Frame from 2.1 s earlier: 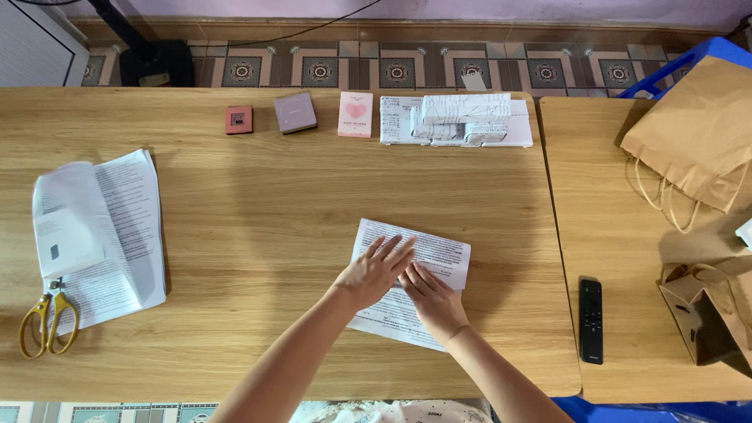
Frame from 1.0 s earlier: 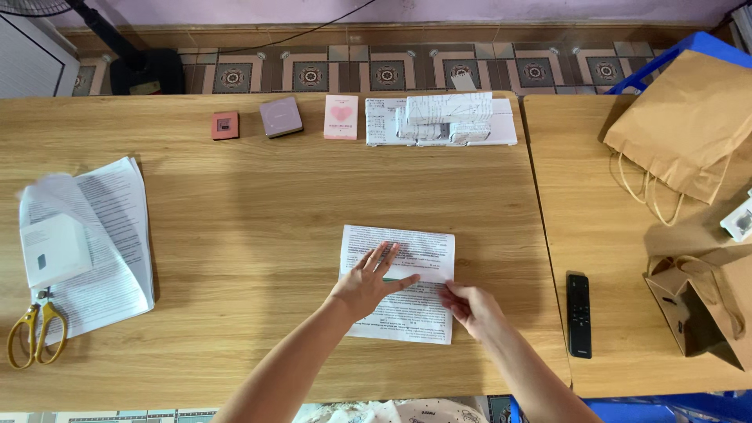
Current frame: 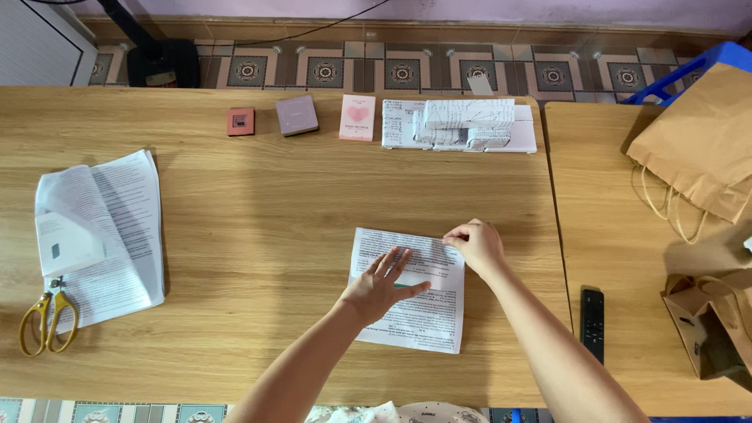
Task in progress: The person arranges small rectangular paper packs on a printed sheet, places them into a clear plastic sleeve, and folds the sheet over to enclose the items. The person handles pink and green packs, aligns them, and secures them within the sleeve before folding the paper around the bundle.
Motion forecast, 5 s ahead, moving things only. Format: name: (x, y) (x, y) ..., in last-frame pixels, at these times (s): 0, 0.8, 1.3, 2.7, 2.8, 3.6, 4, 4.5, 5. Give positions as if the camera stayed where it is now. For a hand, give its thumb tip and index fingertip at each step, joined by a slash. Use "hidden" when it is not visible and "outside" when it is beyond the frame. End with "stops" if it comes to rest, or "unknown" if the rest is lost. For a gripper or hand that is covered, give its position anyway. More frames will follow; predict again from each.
printed white paper sheet: (408, 290) (407, 290) (404, 288) (421, 279) (429, 272) (401, 252) (399, 254) (400, 259) (398, 270)
small green and white pack: (404, 287) (404, 289) (397, 284) hidden hidden (408, 249) (408, 250) (409, 249) hidden
left hand: (384, 286)/(432, 283) (395, 292)/(407, 258) (379, 232)/(377, 230) (402, 299)/(406, 257) (403, 310)/(406, 265) (397, 303)/(404, 270) stops
right hand: (445, 241)/(448, 240) (407, 292)/(413, 274) (406, 289)/(414, 273) (428, 277)/(422, 277) (449, 271)/(436, 269) (422, 221)/(411, 199) (412, 224)/(420, 207) (417, 229)/(423, 232) (425, 251)/(413, 248)

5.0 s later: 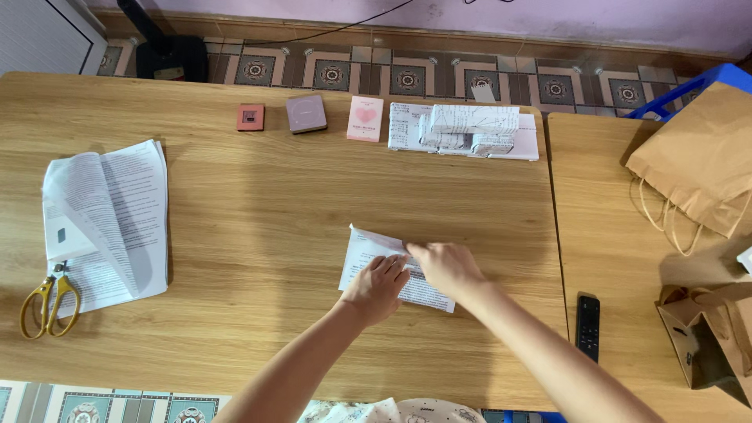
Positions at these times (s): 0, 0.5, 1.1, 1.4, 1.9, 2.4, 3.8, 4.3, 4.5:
printed white paper sheet: (397, 270) (398, 271) (399, 259) (403, 261) (393, 277) (394, 295) stops
small green and white pack: hidden hidden (410, 249) (419, 257) (405, 273) (402, 287) (407, 288) (403, 287) hidden
left hand: (399, 301)/(405, 271) (400, 304)/(400, 275) (400, 304)/(405, 267) (395, 307)/(413, 247) (407, 315)/(410, 294) (398, 314)/(409, 289) (401, 301)/(414, 260) (407, 305)/(404, 256) (408, 346)/(400, 292)
right hand: (425, 253)/(413, 249) (424, 275)/(403, 259) (422, 231)/(419, 220) (418, 243)/(420, 229) (416, 240)/(427, 249) (426, 271)/(403, 252) (449, 260)/(459, 267) (415, 292)/(412, 277) (433, 285)/(415, 280)

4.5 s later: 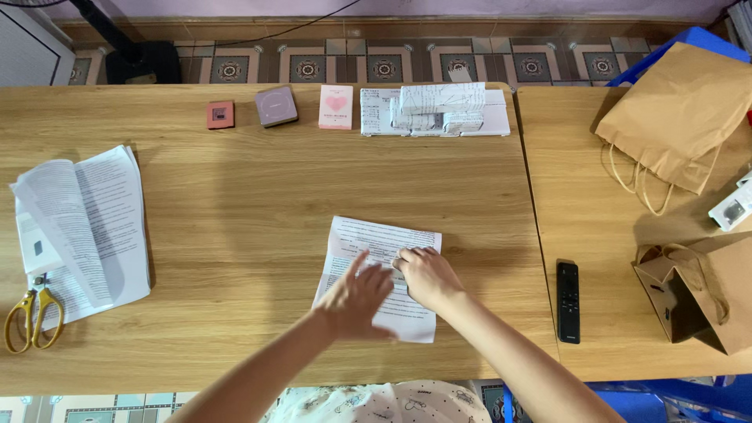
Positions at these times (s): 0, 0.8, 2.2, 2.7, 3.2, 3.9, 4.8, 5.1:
printed white paper sheet: (380, 278) (385, 255) stops
left hand: (395, 332)/(385, 279) (396, 247)/(393, 235) (386, 238)/(389, 231) (380, 234)/(382, 237) (370, 237)/(379, 237) (368, 245)/(378, 245) (389, 277)/(388, 240) (391, 278)/(393, 239)
right hand: (418, 271)/(401, 267) (394, 248)/(404, 245) (396, 256)/(401, 238) (398, 242)/(402, 235) (403, 239)/(399, 238) (407, 247)/(397, 243) (397, 262)/(401, 249) (409, 259)/(411, 252)

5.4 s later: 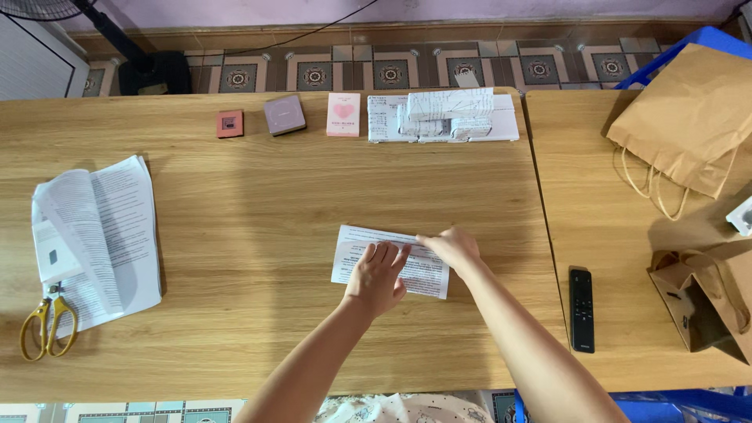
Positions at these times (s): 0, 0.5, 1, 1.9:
right hand: (419, 240)/(441, 256) (417, 247)/(437, 255) (428, 248)/(435, 252) (440, 259)/(444, 246)

